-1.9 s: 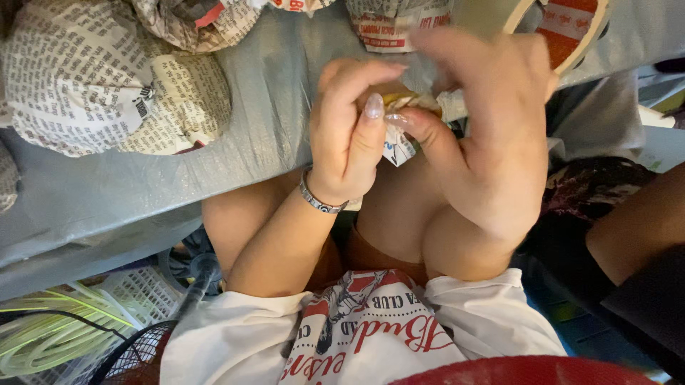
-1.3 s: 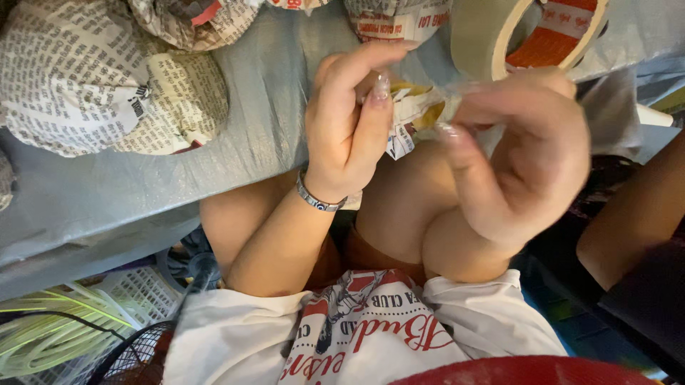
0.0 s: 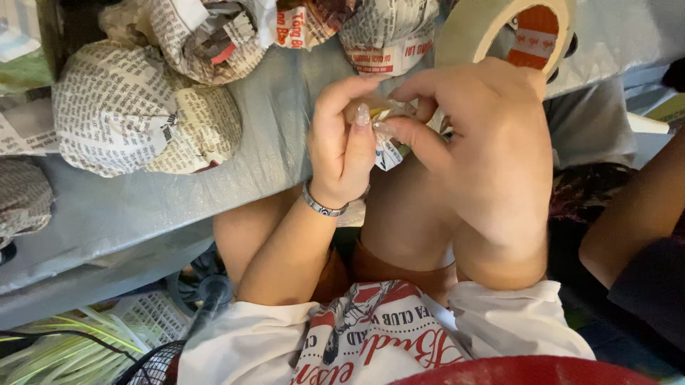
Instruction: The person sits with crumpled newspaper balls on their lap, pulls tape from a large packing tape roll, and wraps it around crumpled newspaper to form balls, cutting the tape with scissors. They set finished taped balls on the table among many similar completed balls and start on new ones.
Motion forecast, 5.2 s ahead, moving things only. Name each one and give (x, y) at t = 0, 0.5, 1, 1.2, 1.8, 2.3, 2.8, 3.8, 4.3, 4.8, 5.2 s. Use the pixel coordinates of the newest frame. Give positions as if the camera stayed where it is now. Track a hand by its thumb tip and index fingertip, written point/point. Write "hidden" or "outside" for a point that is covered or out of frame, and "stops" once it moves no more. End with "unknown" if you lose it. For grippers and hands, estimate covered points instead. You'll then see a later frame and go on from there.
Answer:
yellow printed newspaper wad: (387, 134) (397, 147) (388, 133) (389, 135) (390, 131) (390, 141) (384, 141) (377, 134) (388, 139) (391, 134) (389, 132)
left hand: (361, 114)/(364, 86) (370, 126)/(371, 96) (359, 112)/(359, 82) (362, 110)/(362, 82) (361, 114)/(359, 76) (372, 121)/(364, 82) (373, 125)/(356, 77) (373, 127)/(354, 77) (380, 124)/(384, 101) (382, 121)/(379, 118) (375, 114)/(377, 115)
right hand: (390, 125)/(405, 92) (411, 99)/(416, 83) (405, 130)/(413, 107) (399, 134)/(406, 110) (388, 133)/(385, 91) (395, 110)/(389, 103) (387, 105)/(402, 98) (385, 115)/(399, 106) (402, 107)/(404, 122) (410, 114)/(402, 97) (392, 105)/(396, 101)

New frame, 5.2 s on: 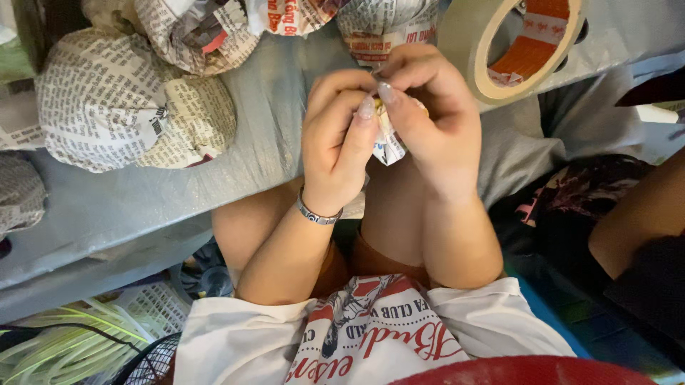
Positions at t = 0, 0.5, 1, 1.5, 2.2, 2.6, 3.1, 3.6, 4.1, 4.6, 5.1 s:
yellow printed newspaper wad: (387, 128) (388, 111) (308, 134) (344, 131) (357, 140) (366, 147) (373, 143) (382, 146) (404, 137) (401, 146) (397, 139)
left hand: (372, 109)/(374, 110) (319, 115)/(358, 76) (302, 134)/(261, 102) (280, 156)/(281, 86) (303, 111)/(310, 103) (319, 117)/(322, 127) (336, 124)/(329, 129) (384, 155)/(363, 137) (384, 141)/(384, 131) (388, 225)/(350, 143) (401, 182)/(376, 168)
right hand: (391, 100)/(395, 95) (462, 125)/(410, 54) (338, 158)/(358, 74) (412, 142)/(391, 111) (369, 183)/(396, 128) (383, 164)/(401, 131) (415, 117)/(412, 117) (422, 101)/(423, 110) (426, 99)/(414, 108) (441, 92)/(424, 108) (432, 91)/(410, 105)

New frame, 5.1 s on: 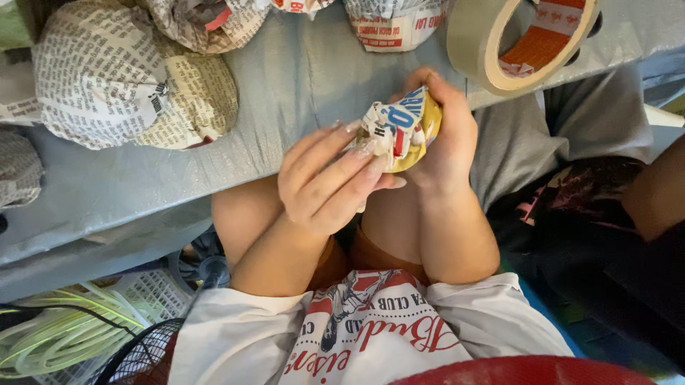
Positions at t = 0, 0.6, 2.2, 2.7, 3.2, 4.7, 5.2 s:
yellow printed newspaper wad: (399, 128) (397, 105) (414, 87) (409, 92) (409, 94) (396, 119) (427, 133)
left hand: (401, 173)/(376, 156) (374, 133)/(369, 116) outside unknown
right hand: (438, 80)/(415, 94) (443, 76)/(419, 81) (472, 55)/(442, 59) (471, 55)/(445, 61) (471, 59)/(444, 61) (478, 84)/(450, 90) (475, 79)/(441, 87)

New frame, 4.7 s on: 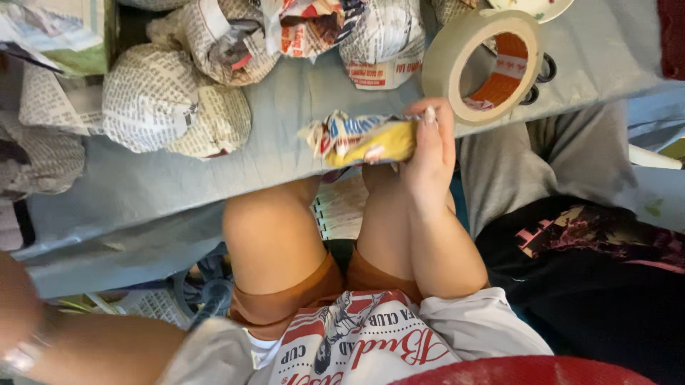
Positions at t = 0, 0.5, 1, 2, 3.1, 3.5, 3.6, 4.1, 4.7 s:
yellow printed newspaper wad: (366, 139) (388, 149) (348, 136) (354, 136) (377, 124) (360, 126) (358, 128) (358, 128) (370, 118)
right hand: (431, 111)/(411, 116) (434, 108)/(407, 115) (407, 125)/(386, 128) (413, 113)/(388, 121) (446, 105)/(414, 112) (438, 103)/(410, 113) (432, 101)/(404, 115) (440, 104)/(412, 114) (442, 103)/(412, 112)

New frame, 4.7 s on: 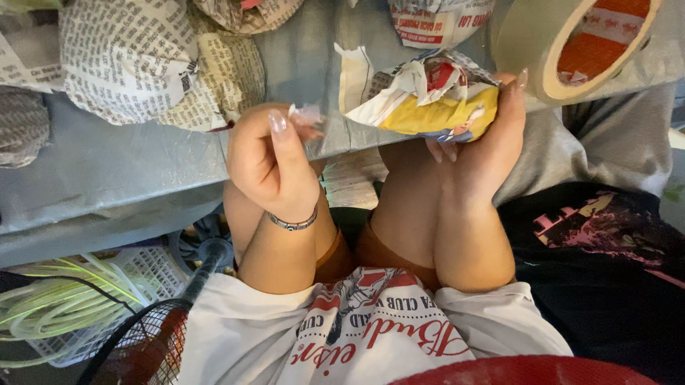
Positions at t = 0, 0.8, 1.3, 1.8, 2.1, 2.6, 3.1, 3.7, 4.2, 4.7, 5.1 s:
yellow printed newspaper wad: (423, 96) (373, 124) (392, 113) (431, 122) (448, 135) (429, 130) (422, 131) (370, 117) (406, 79) (375, 88) (375, 88)
clear packing tape roll: (575, 36) (575, 36) (575, 36) (575, 36) (575, 36) (575, 36) (575, 36) (575, 36) (564, 62) (469, 114) (460, 97)
left hand: (279, 119)/(297, 119) (400, 182)/(369, 104) (428, 147)/(414, 116) (437, 185)/(443, 116) (432, 206)/(450, 117) (446, 189)/(430, 117) (440, 146)/(428, 120) (390, 109)/(361, 60) (397, 113)/(381, 42) (460, 198)/(441, 149) (444, 160)/(430, 141)
right hand: (523, 86)/(480, 95) (366, 133)/(383, 91) (397, 166)/(425, 100) (425, 193)/(466, 120) (437, 205)/(451, 165) (580, 184)/(582, 177) (530, 120)/(556, 110) (494, 152)/(502, 127) (513, 114)/(557, 102) (502, 171)/(501, 116) (456, 168)/(462, 136)

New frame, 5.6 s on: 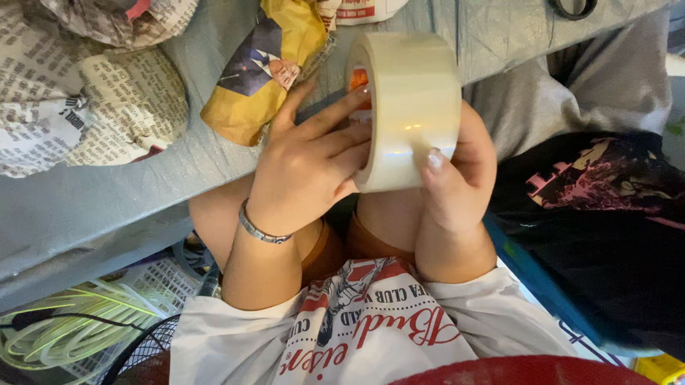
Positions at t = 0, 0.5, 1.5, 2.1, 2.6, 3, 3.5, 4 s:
clear packing tape roll: (405, 111) (376, 83) (362, 79) (370, 66) (392, 68) (383, 56) (381, 81) (373, 63)
left hand: (373, 163)/(372, 141) (378, 161)/(333, 149) (348, 147)/(332, 98) (384, 170)/(360, 102) (369, 174)/(355, 105) (379, 149)/(352, 103) (388, 171)/(360, 125) (362, 147)/(345, 118)
right hand: (437, 156)/(427, 113) (376, 180)/(367, 126) (369, 163)/(367, 111) (397, 141)/(395, 79) (418, 128)/(415, 83) (391, 146)/(385, 97) (427, 134)/(418, 74) (383, 141)/(384, 110)

